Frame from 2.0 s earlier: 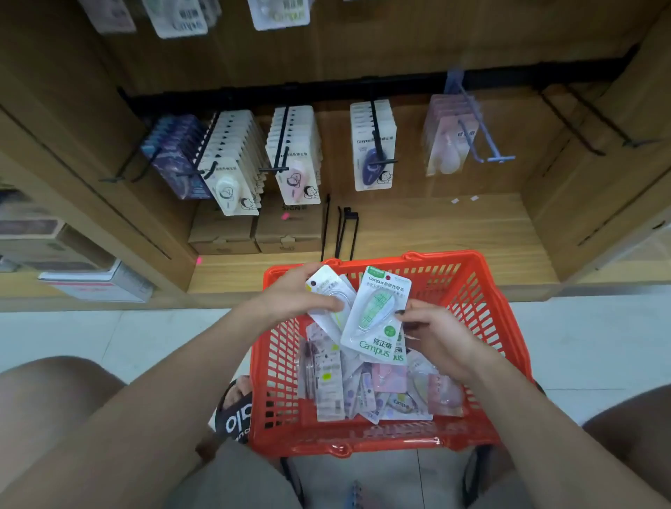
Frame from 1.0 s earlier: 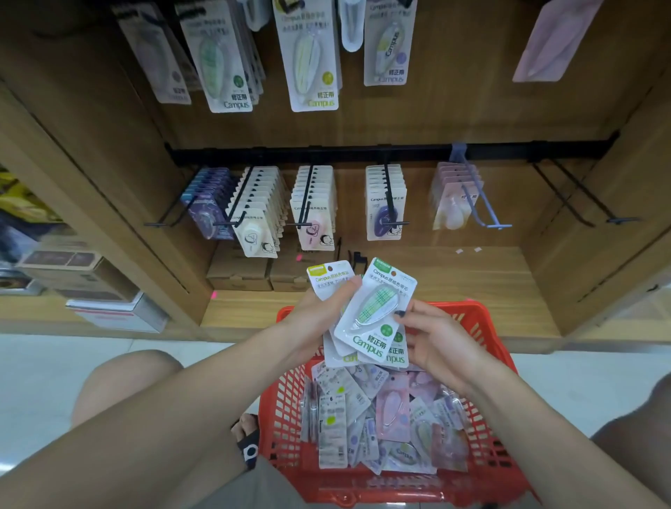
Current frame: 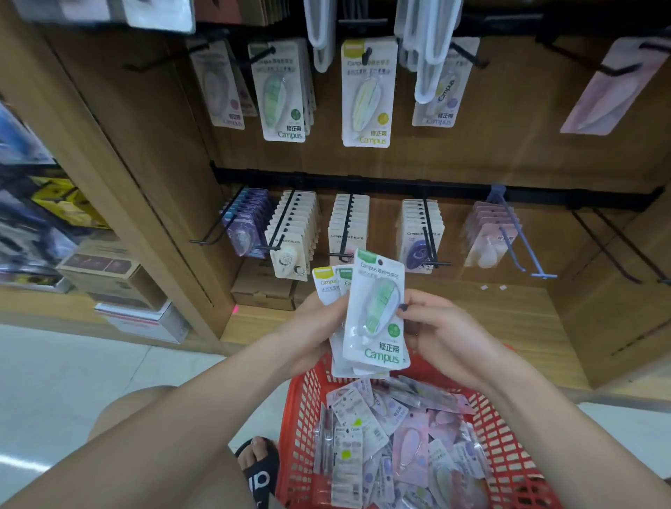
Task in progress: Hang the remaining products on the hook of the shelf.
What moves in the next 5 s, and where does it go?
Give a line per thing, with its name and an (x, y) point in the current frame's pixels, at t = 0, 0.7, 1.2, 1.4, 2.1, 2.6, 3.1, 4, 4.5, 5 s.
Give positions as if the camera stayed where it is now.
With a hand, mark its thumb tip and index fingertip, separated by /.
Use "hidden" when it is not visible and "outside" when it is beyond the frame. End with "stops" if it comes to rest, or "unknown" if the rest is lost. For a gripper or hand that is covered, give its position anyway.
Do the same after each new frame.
green Campus correction tape pack: (376, 310) (255, 167) (228, 108) (224, 117) (271, 93) (265, 82) stops
yellow Campus correction tape pack: hidden hidden hidden hidden hidden (258, 185) (287, 198) (353, 113) (358, 91) (354, 31)
green Campus correction tape pack: (351, 320) (286, 254) (269, 233) (274, 237) (289, 231) (295, 232) (287, 232) (321, 224) (319, 224) (317, 220)
yellow Campus correction tape pack: (331, 304) (230, 237) (215, 227) (220, 227) (236, 219) (242, 218) (234, 221) (279, 213) (276, 216) (273, 211)
left hand: (368, 285)/(376, 286) (264, 219)/(261, 212) (240, 205)/(239, 196) (247, 210)/(245, 200) (262, 204)/(261, 193) (269, 201)/(272, 189) (264, 202)/(269, 190) (313, 198)/(299, 184) (306, 194)/(290, 186) (309, 188)/(289, 181)
right hand: (394, 315)/(379, 309) (301, 164)/(286, 172) (276, 116)/(266, 125) (272, 120)/(275, 135) (299, 90)/(308, 97) (282, 198)/(264, 208) (301, 206)/(293, 208) (376, 116)/(372, 128) (371, 90)/(380, 110) (305, 230)/(312, 216)

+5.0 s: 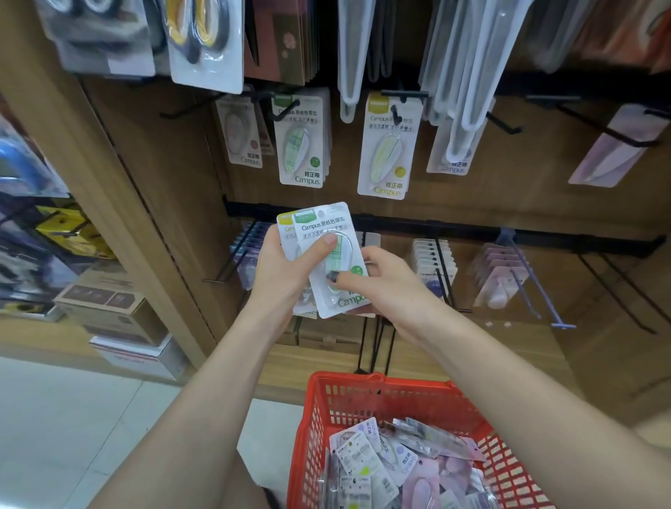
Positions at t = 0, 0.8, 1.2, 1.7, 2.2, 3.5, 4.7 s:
green Campus correction tape pack: (331, 259) (388, 183) (389, 177) (395, 172) (396, 179) (384, 156) (384, 156)
yellow Campus correction tape pack: (290, 252) (273, 181) (267, 174) (266, 167) (280, 164) (347, 207) (347, 207)
white pack with yellow-green sticker: (366, 468) (366, 468) (366, 468) (366, 468) (366, 468) (379, 475) (359, 467)
left hand: (335, 236)/(311, 225) (275, 194)/(254, 160) (269, 176)/(256, 142) (267, 164)/(271, 141) (277, 156)/(261, 132) (374, 470)/(360, 444) (337, 461)/(334, 456)
right hand: (330, 278)/(335, 263) (378, 207)/(384, 192) (381, 189)/(393, 180) (389, 176)/(400, 173) (388, 191)/(395, 184) (426, 474)/(427, 463) (383, 485)/(382, 459)

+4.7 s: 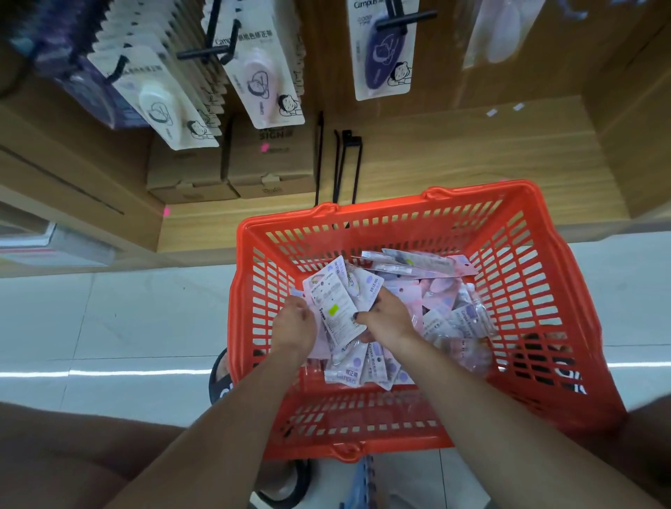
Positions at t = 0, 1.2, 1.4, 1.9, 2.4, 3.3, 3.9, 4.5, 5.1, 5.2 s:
purple and white Campus correction tape pack: (363, 288) (412, 244) (450, 223) (414, 300) (398, 252) (433, 261) (438, 248) (585, 84) outside outside
pink correction tape pack: hidden hidden hidden hidden (354, 291) (387, 213) (430, 145) hidden hidden hidden
pink correction tape pack: hidden hidden hidden hidden (335, 235) (348, 198) (363, 167) outside hidden outside
white pack with yellow-green sticker: (335, 307) (335, 283) (343, 258) (367, 246) (382, 196) hidden hidden hidden hidden hidden
left hand: (304, 308)/(304, 303) (333, 255)/(325, 236) (341, 221)/(350, 207) (348, 190)/(367, 222) (371, 172)/(369, 222) (377, 193)/(385, 201) (420, 184)/(404, 156) outside outside outside
right hand: (359, 319)/(357, 296) (443, 271)/(444, 263) (496, 218)/(520, 214) (415, 249)/(393, 241) (427, 226)/(410, 222) (446, 208)/(434, 215) (468, 194)/(458, 202) outside outside outside

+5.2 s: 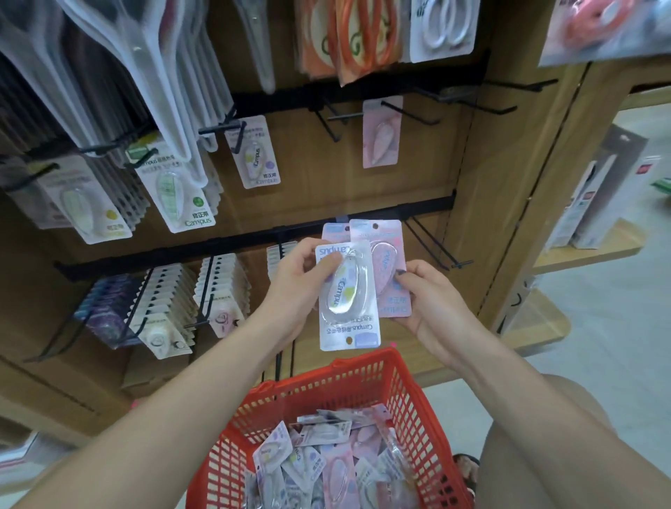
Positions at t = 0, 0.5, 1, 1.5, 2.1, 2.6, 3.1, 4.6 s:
purple and white Campus correction tape pack: (348, 296) (354, 263) (361, 255) (350, 242) (338, 238) (339, 243) (311, 229) (245, 199)
pink correction tape pack: (383, 268) (436, 176) (430, 169) (386, 137) (379, 128) stops
pink correction tape pack: (335, 233) (355, 203) (365, 195) (347, 189) (337, 186) (330, 197) (377, 232) (427, 175)
left hand: (337, 254)/(341, 255) (344, 222)/(346, 226) (354, 214)/(355, 218) (337, 206)/(339, 211) (318, 199)/(320, 210) (315, 203)/(321, 211) (281, 214)/(277, 215) (259, 230)/(242, 206)
right hand: (395, 275)/(390, 278) (447, 194)/(437, 186) (444, 183)/(433, 177) (394, 148)/(394, 147) (347, 239)/(340, 239) (345, 222)/(329, 225) (371, 232)/(360, 221) (431, 180)/(425, 173)

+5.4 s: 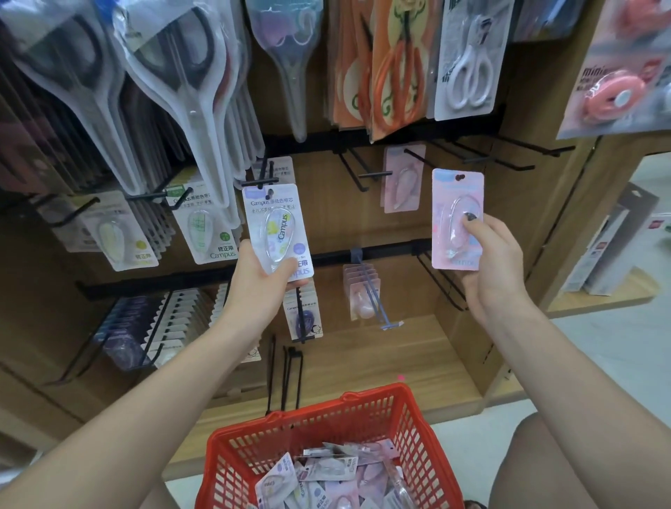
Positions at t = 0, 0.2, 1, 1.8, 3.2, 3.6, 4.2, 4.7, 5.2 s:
purple and white Campus correction tape pack: (278, 233) (277, 229) (278, 195) hidden hidden hidden hidden hidden (280, 191)
pink correction tape pack: (457, 219) (442, 211) (406, 180) hidden hidden hidden hidden hidden (411, 178)
blue Campus correction tape pack: hidden hidden hidden hidden outside outside outside outside (348, 472)
blue Campus correction tape pack: hidden hidden hidden hidden outside outside outside outside (291, 456)
left hand: (291, 261)/(277, 234) (291, 256)/(278, 234) (292, 224)/(277, 226) (280, 492)/(272, 478) outside outside outside (296, 496)/outside (303, 445)/(300, 430)
right hand: (462, 223)/(460, 216) (447, 212)/(446, 214) (402, 193)/(416, 206) outside outside/(313, 506) outside/(324, 503) outside outside (362, 478)/(372, 466)

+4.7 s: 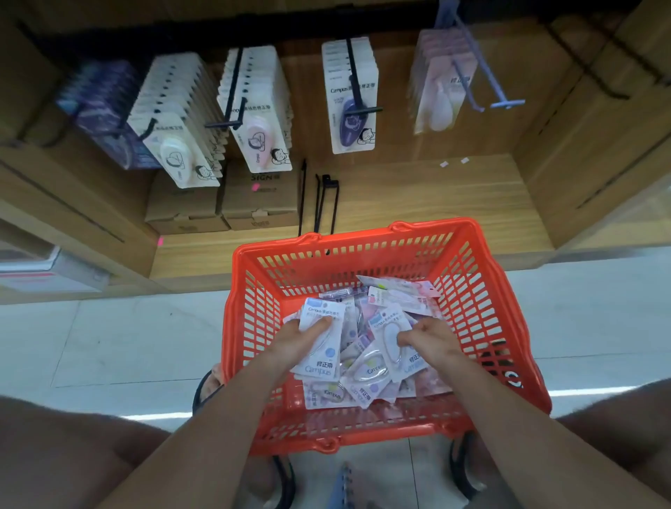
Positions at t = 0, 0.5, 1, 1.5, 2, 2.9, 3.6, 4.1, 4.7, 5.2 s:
blue Campus correction tape pack: (397, 341) (411, 294) (399, 253) (403, 228) (455, 179) outside outside stops
blue Campus correction tape pack: (319, 339) (332, 274) (328, 214) (327, 180) (349, 157) outside outside outside outside outside
bunch of blue Campus correction tape packs: hidden (317, 241) (306, 170) (379, 139) (407, 93) outside outside outside outside outside
left hand: (331, 315)/(327, 328) (348, 263)/(343, 249) (344, 186)/(332, 160) (336, 146)/(353, 128) (361, 117)/(367, 99) outside outside outside outside outside
right hand: (399, 342)/(413, 339) (423, 304)/(435, 293) (404, 270)/(393, 249) (414, 242)/(378, 206) (458, 199)/(425, 180) outside outside outside outside outside

